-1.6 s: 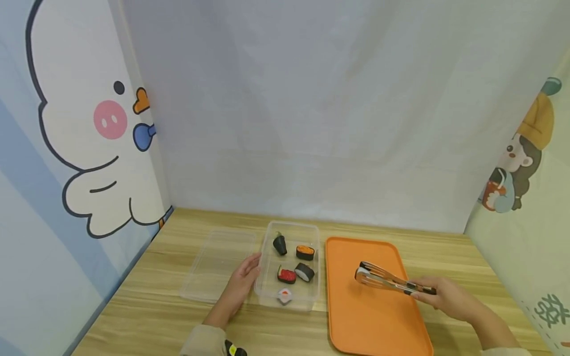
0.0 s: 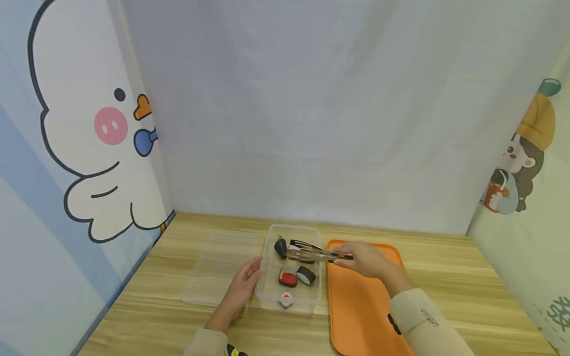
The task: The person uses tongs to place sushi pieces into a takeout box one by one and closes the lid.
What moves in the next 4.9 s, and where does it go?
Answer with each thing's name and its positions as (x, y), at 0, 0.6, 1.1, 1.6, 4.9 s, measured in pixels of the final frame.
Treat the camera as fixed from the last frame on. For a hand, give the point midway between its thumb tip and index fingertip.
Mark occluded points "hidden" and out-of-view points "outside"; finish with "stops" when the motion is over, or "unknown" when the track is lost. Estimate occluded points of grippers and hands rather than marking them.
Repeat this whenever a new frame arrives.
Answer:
metal tongs: (319, 252) (315, 252) (329, 249) (359, 242) (425, 279)
white sushi roll with red center: (293, 251) (289, 251) (285, 265) stops
right hand: (327, 253) (323, 252) (336, 252) (360, 247) (414, 266)

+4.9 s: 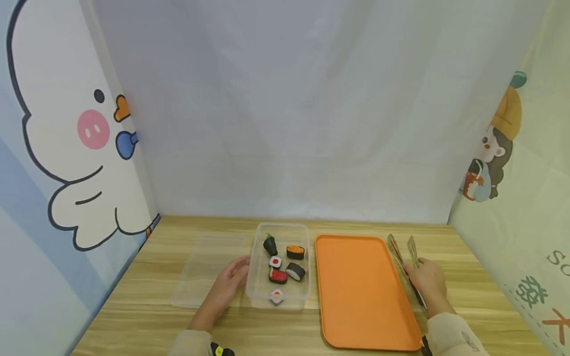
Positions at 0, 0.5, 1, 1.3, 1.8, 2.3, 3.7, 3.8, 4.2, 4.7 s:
clear plastic lid: (210, 270) (210, 270) (210, 270) (210, 270) (210, 270) (210, 270) (206, 275) (205, 275) (199, 274) (199, 263)
left hand: (247, 256) (226, 255) (205, 254) (195, 254) (185, 257) (185, 259) (181, 268) (179, 269) (173, 267) (172, 262)
right hand: (400, 256) (353, 237) (299, 235) (269, 238) (240, 252) (227, 265) (228, 279) (228, 279) (224, 277) (225, 266)

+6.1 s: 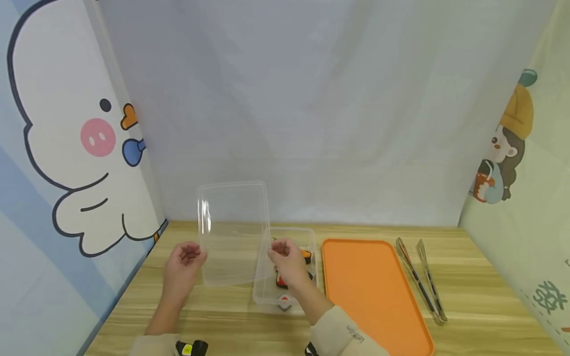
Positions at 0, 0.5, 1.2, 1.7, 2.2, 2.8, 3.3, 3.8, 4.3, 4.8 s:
clear plastic lid: (234, 233) (247, 228) (268, 232) (282, 236) (288, 242) (292, 246) (289, 263) stops
left hand: (205, 246) (218, 244) (233, 239) (244, 233) (251, 238) (268, 252) (262, 255) (267, 261) stops
right hand: (267, 244) (282, 239) (296, 231) (312, 227) (316, 231) (307, 249) (300, 260) stops

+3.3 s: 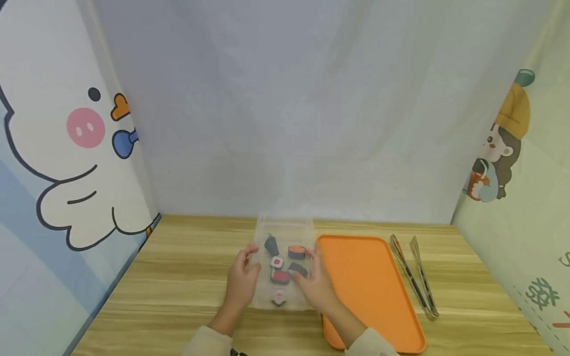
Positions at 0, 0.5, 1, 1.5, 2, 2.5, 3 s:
right hand: (294, 256) (293, 257) (292, 259) (293, 259) (293, 257) (293, 245) unknown

